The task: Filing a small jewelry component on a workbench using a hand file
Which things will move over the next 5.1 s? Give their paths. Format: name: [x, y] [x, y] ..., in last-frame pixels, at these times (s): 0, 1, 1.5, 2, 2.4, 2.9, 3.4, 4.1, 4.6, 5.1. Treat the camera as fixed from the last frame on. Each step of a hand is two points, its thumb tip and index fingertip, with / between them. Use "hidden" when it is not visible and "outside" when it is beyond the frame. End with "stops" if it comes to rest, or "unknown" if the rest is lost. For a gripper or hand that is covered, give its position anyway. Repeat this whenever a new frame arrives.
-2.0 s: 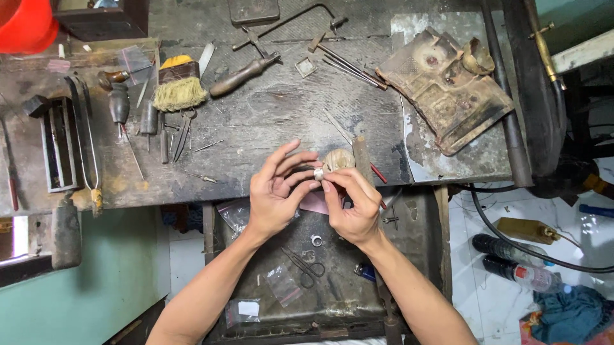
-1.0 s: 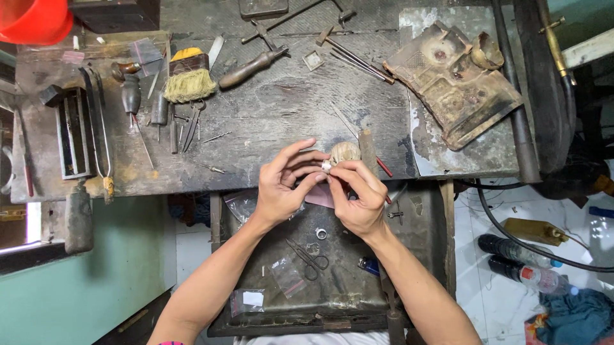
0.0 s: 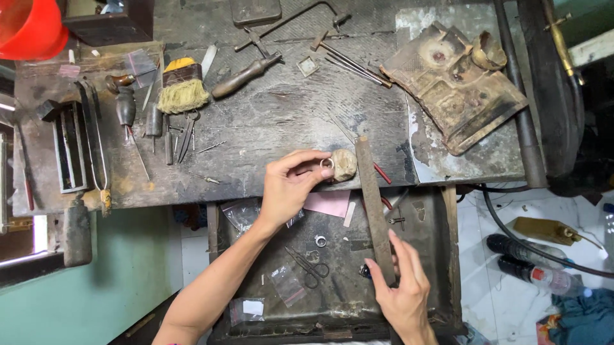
large flat hand file: [380, 235] [347, 250] [331, 163] [344, 245] [342, 191] [342, 203] [348, 253] [345, 248] [338, 184] [339, 200]
left hand: [331, 173]/[329, 157] [324, 163]/[326, 159] stops
right hand: [369, 263]/[391, 234] [349, 281]/[350, 258] [332, 181]/[333, 157] [345, 271]/[350, 248] [343, 205]/[343, 179] [343, 217]/[340, 194] [352, 280]/[353, 256] [348, 276]/[351, 251] [337, 196]/[336, 175] [341, 217]/[337, 195]

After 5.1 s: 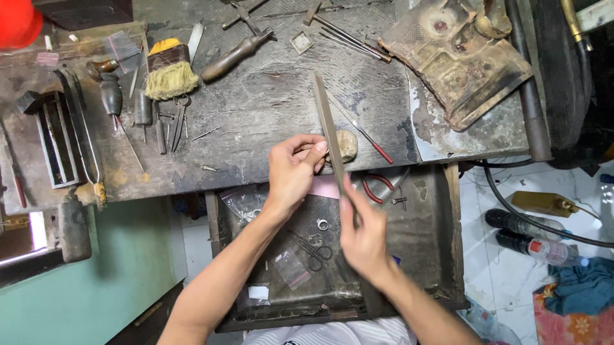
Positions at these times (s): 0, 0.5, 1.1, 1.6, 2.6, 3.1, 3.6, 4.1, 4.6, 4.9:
large flat hand file: [342, 184] [353, 238] [350, 196] [335, 159] [352, 224] [333, 157] [349, 231] [352, 207] [336, 161] [357, 221]
right hand: [345, 201]/[339, 179] [358, 270]/[360, 245] [351, 225]/[354, 200] [338, 175]/[336, 155] [356, 254]/[359, 227] [337, 170]/[333, 146] [348, 251]/[354, 230] [356, 229]/[354, 204] [337, 175]/[333, 153] [358, 248]/[363, 223]

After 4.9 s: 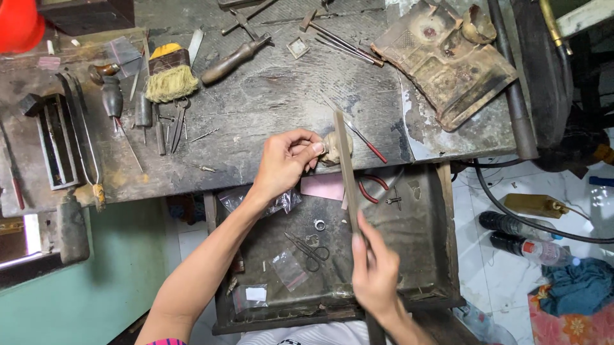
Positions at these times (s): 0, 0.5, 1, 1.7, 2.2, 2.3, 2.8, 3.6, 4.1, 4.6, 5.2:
large flat hand file: [354, 217] [333, 156] [346, 202] [349, 235] [331, 160] [332, 163] [351, 215] [354, 213] [334, 159] [347, 219] [353, 236]
right hand: [356, 243]/[361, 218] [334, 166]/[333, 141] [344, 223]/[348, 199] [351, 255]/[351, 238] [332, 175]/[330, 153] [333, 176]/[333, 151] [355, 243]/[359, 217] [355, 240]/[362, 215] [334, 170]/[329, 149] [350, 238]/[348, 215] [356, 262]/[360, 238]

